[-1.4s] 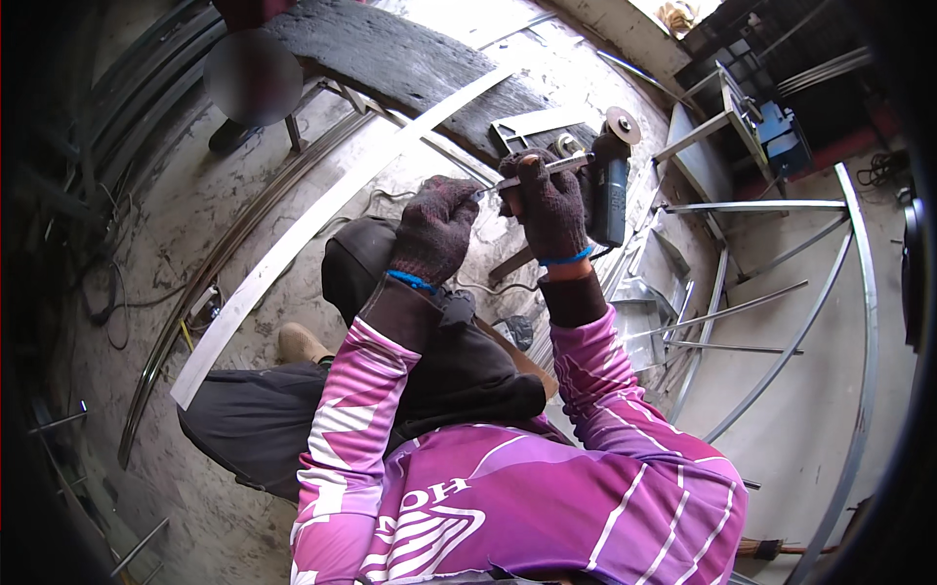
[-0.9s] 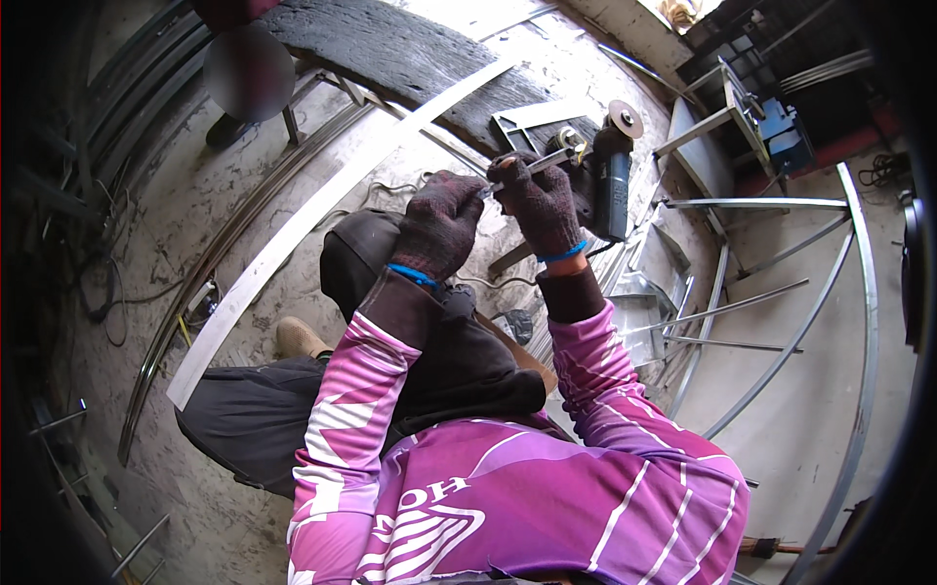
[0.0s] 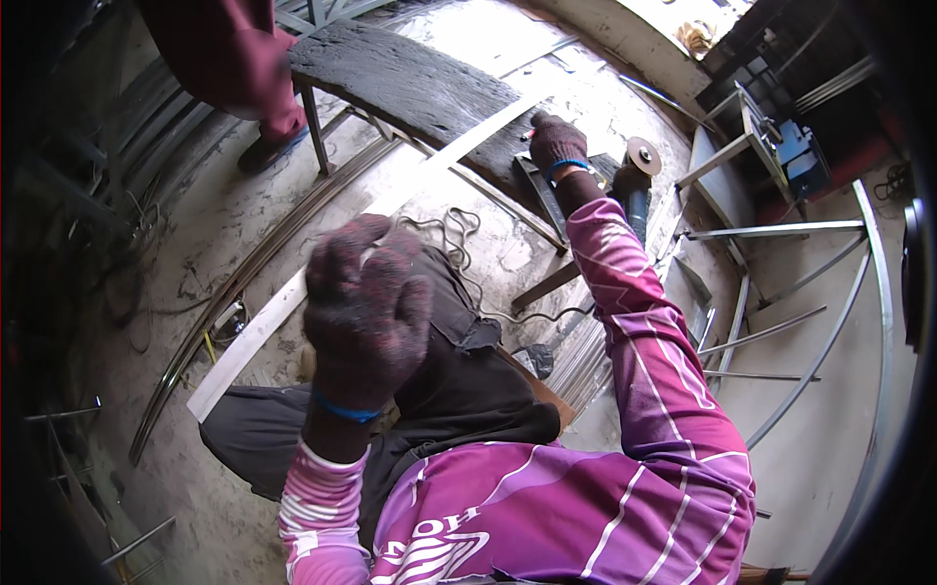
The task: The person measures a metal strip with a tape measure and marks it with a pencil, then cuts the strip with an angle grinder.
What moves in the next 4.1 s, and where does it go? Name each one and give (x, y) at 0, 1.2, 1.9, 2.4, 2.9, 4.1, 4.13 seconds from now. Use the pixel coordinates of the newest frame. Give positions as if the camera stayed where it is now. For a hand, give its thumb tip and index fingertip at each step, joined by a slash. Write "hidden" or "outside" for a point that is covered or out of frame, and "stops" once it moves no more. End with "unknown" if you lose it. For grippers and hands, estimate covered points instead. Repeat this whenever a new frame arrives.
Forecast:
angle grinder: (637, 187) (685, 259) (650, 325) (566, 304) (575, 348) (385, 240) (386, 239)
long flat metal strip: (378, 209) (378, 209) (378, 209) (378, 209) (378, 209) (410, 197) (410, 198)
left hand: (409, 278)/(406, 248) (525, 375)/(527, 343) (570, 352)/(562, 313) (568, 338)/(565, 301) (571, 345)/(552, 302) (342, 277)/(334, 264) (342, 278)/(335, 264)
right hand: (537, 135)/(536, 126) (629, 240)/(642, 225) (607, 266)/(570, 247) (599, 247)/(566, 237) (590, 261)/(565, 249) (514, 272)/(516, 237) (509, 272)/(512, 229)

